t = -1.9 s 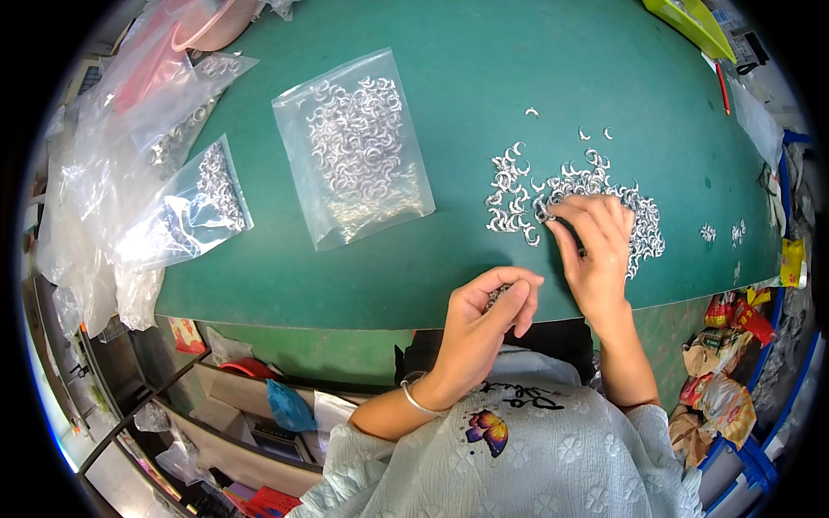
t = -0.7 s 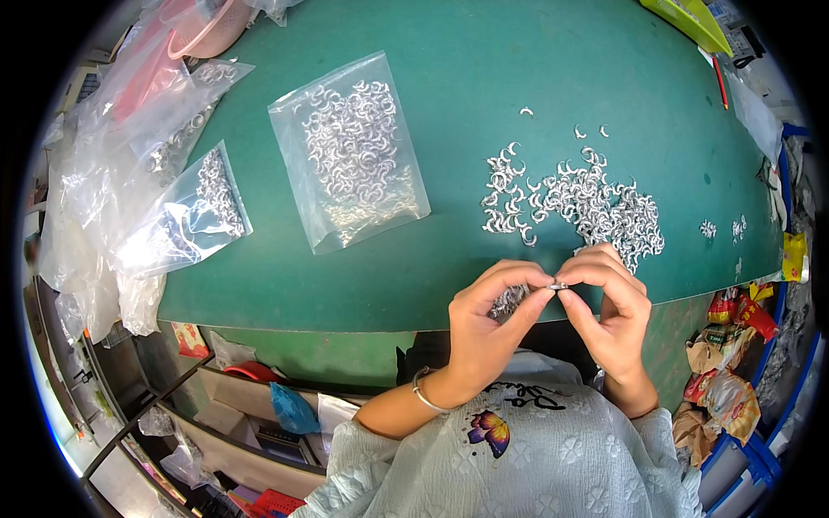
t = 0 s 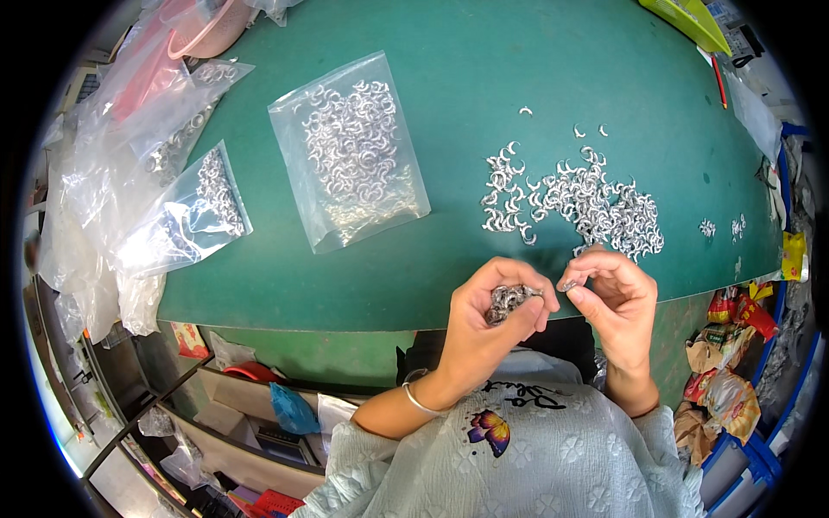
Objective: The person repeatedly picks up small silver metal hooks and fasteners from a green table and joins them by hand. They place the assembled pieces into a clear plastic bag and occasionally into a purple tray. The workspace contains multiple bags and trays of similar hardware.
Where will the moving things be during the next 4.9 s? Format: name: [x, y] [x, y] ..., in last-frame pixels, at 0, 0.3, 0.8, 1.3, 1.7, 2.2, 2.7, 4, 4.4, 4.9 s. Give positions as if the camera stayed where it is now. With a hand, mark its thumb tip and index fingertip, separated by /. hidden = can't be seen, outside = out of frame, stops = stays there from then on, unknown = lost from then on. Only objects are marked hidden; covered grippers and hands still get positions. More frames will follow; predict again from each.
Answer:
handful of silver curved pieces: [508, 302] [515, 308] [516, 319] [518, 322] [522, 325] [524, 328] [507, 314] [488, 304] hidden hidden
small silver curved piece: [569, 285] [565, 295] [567, 305] [567, 308] [563, 312] [562, 311] [547, 304] hidden hidden hidden
left hand: [541, 300]/[544, 282] [555, 306]/[555, 289] [554, 317]/[557, 301] [553, 320]/[559, 304] [560, 325]/[548, 272] [561, 322]/[552, 281] [547, 306]/[541, 297] [482, 269]/[509, 274] [480, 269]/[501, 261] [480, 272]/[506, 277]
right hand: [567, 294]/[571, 261] [565, 301]/[572, 268] [565, 308]/[572, 277] [565, 310]/[572, 287] [565, 310]/[574, 293] [566, 310]/[575, 300] [551, 310]/[560, 288] [534, 242]/[540, 201] [529, 274]/[531, 260] [522, 241]/[512, 223]

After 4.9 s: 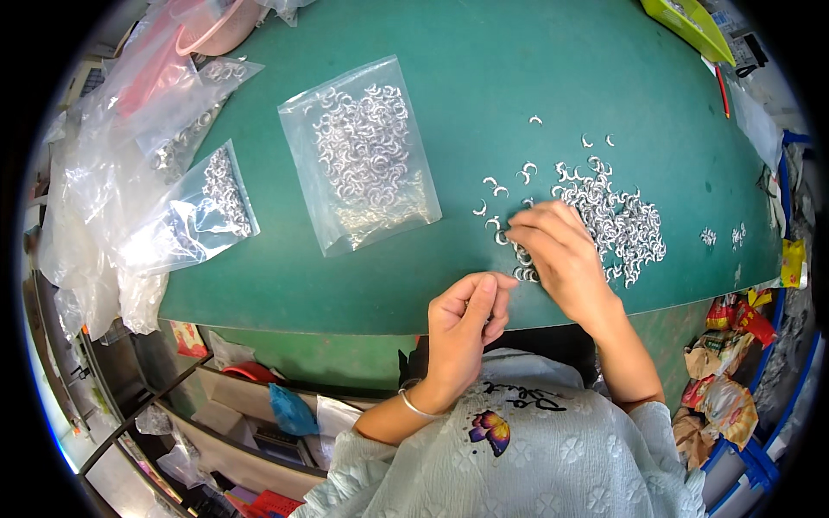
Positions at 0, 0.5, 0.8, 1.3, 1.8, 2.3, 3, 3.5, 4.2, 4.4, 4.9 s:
handful of silver curved pieces: hidden hidden [490, 302] [496, 314] [493, 304] [495, 294] [495, 295] [495, 296] [498, 297] [505, 283] [507, 305]
small silver curved piece: hidden [561, 235] [545, 274] [542, 303] hidden hidden hidden hidden hidden hidden hidden
small silver curved piece: [535, 119] [535, 119] [535, 119] [535, 119] [535, 119] [535, 119] [535, 119] [535, 119] [554, 168] [556, 243] [562, 280]
left hand: [488, 278]/[514, 284] [493, 283]/[512, 279] [525, 295]/[524, 269] [539, 306]/[536, 296] [524, 295]/[523, 295] [523, 286]/[531, 280] [516, 275]/[537, 275] [521, 285]/[537, 276] [526, 283]/[540, 274] [546, 275]/[535, 249] [552, 286]/[551, 271]
right hand: [529, 248]/[520, 230] [573, 242]/[573, 231] [551, 280]/[556, 254] [548, 308]/[553, 278] [538, 210]/[531, 196] [570, 215]/[565, 205] [546, 178]/[535, 135] [557, 207]/[550, 190] [558, 165]/[553, 154] [562, 230]/[554, 214] [570, 278]/[567, 258]

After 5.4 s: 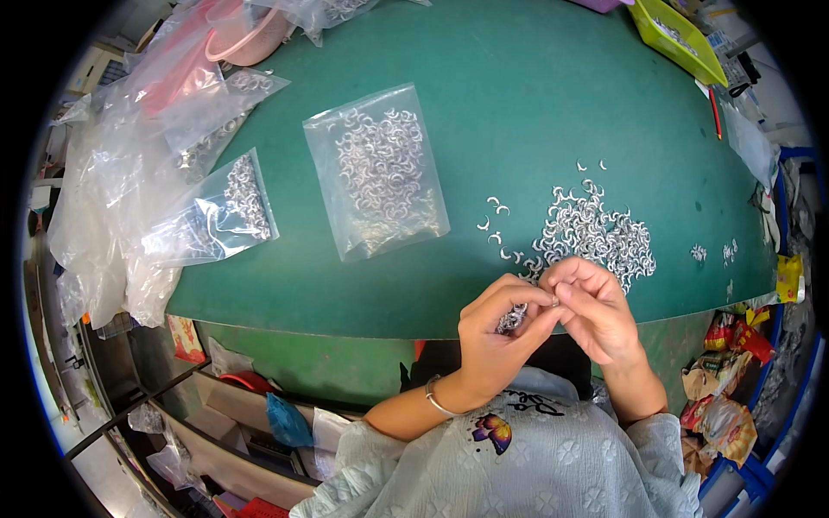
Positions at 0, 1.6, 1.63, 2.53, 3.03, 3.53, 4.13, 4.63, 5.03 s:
handful of silver curved pieces: [512, 319] [504, 308] [500, 310] [546, 269] [565, 225] [527, 248] [531, 249] [522, 242] [521, 234]
small silver curved piece: hidden [578, 243] [571, 251] [585, 263] [598, 218] [575, 238] [576, 244] [567, 238] [566, 229]
left hand: [556, 307]/[548, 296] [530, 305]/[537, 299] [530, 303]/[537, 296] [575, 277]/[579, 268] [587, 226]/[589, 214] [545, 247]/[546, 239] [548, 249]/[550, 243] [539, 243]/[541, 237] [538, 239]/[538, 232]
right hand: [560, 286]/[551, 280] [583, 255]/[581, 247] [580, 258]/[578, 250] [588, 272]/[583, 257] [608, 224]/[608, 215] [599, 234]/[603, 232] [594, 241]/[604, 237] [587, 235]/[596, 225] [591, 224]/[600, 221]

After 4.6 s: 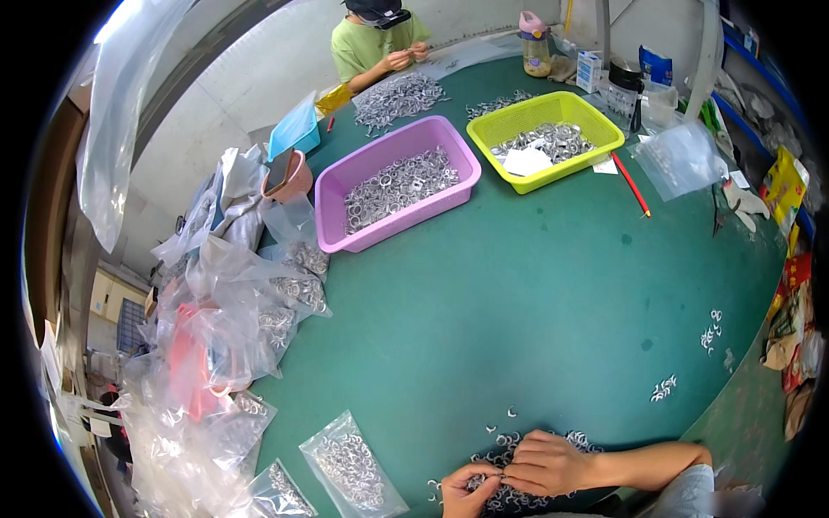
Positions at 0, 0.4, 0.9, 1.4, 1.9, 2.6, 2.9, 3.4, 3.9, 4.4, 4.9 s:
handful of silver curved pieces: [475, 483] [475, 475] [475, 480] [489, 495] outside [534, 499] [496, 511] [393, 515] [364, 494] [343, 475] hidden
small silver curved piece: [503, 475] [501, 469] [503, 466] [522, 481] [577, 505] [565, 500] [551, 497] hidden hidden hidden hidden
left hand: [491, 477]/[492, 470] [490, 473]/[490, 466] [496, 470]/[497, 463] [515, 485]/[514, 476] [565, 512]/[567, 504] [556, 492]/[563, 487] [486, 495]/[494, 497] [367, 507]/[370, 500] [332, 488]/[338, 483] [324, 479]/[319, 464] [340, 484]/[321, 467]
right hand: [507, 479]/[510, 472] [506, 473]/[512, 468] [509, 470]/[514, 466] [533, 485]/[534, 481] [579, 509]/[579, 507] [567, 500]/[574, 498] [556, 496]/[555, 494] [579, 470]/[578, 469] [596, 457]/[596, 456] stops

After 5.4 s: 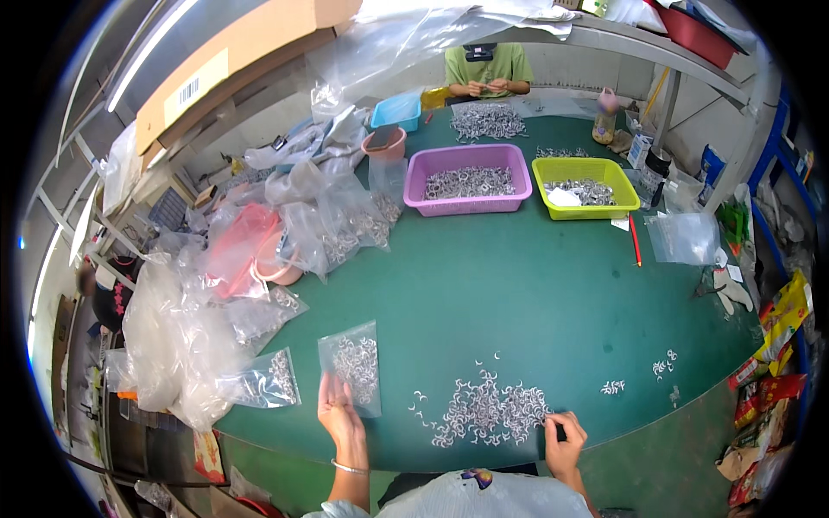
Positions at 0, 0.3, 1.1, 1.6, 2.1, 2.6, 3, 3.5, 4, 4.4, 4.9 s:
ridged silver metal piece: hidden hidden hidden hidden hidden hidden hidden [511, 149] [522, 161] [596, 365] [614, 477]
left hand: [341, 389]/[328, 373] [345, 384]/[333, 373] [456, 327]/[436, 284] outside/[679, 486] outside unknown
right hand: [549, 421]/[550, 418] [576, 414]/[577, 413] [582, 411]/[583, 409] [577, 411]/[579, 409] [575, 410]/[577, 409] [574, 409]/[576, 408] [576, 408]/[577, 408] [576, 415]/[577, 411] [574, 414]/[575, 411] [603, 412]/[608, 398] [605, 479]/[620, 469]

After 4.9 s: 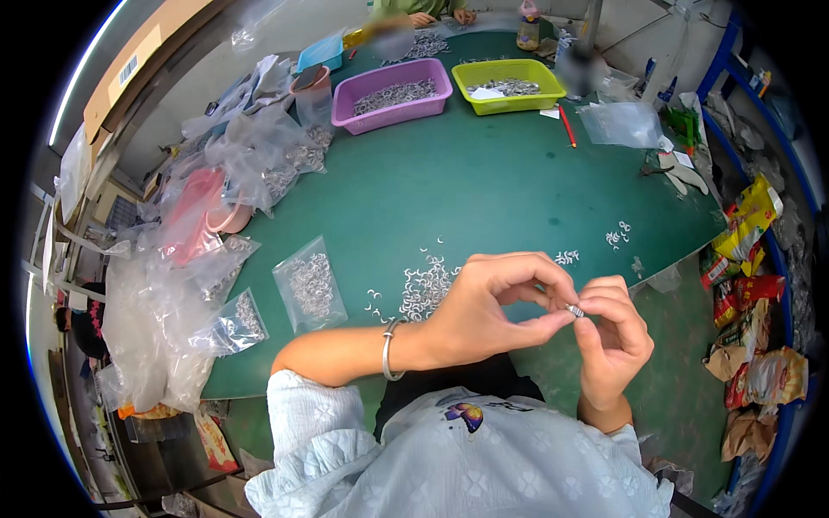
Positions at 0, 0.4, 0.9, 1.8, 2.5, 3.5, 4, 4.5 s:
ridged silver metal piece: [575, 311] [592, 336] [597, 348] [592, 348] [586, 334] [585, 321] [576, 304] [568, 289]
left hand: [560, 320]/[570, 298] [573, 345]/[587, 322] [576, 352]/[592, 335] [569, 351]/[587, 333] [567, 341]/[582, 323] [566, 330]/[578, 312] [559, 310]/[569, 293] [550, 294]/[559, 278]
right hand: [567, 319]/[579, 301] [583, 337]/[597, 327] [586, 353]/[602, 342] [582, 349]/[600, 341] [581, 343]/[592, 327] [581, 330]/[591, 314] [571, 317]/[582, 301] [560, 296]/[572, 279]

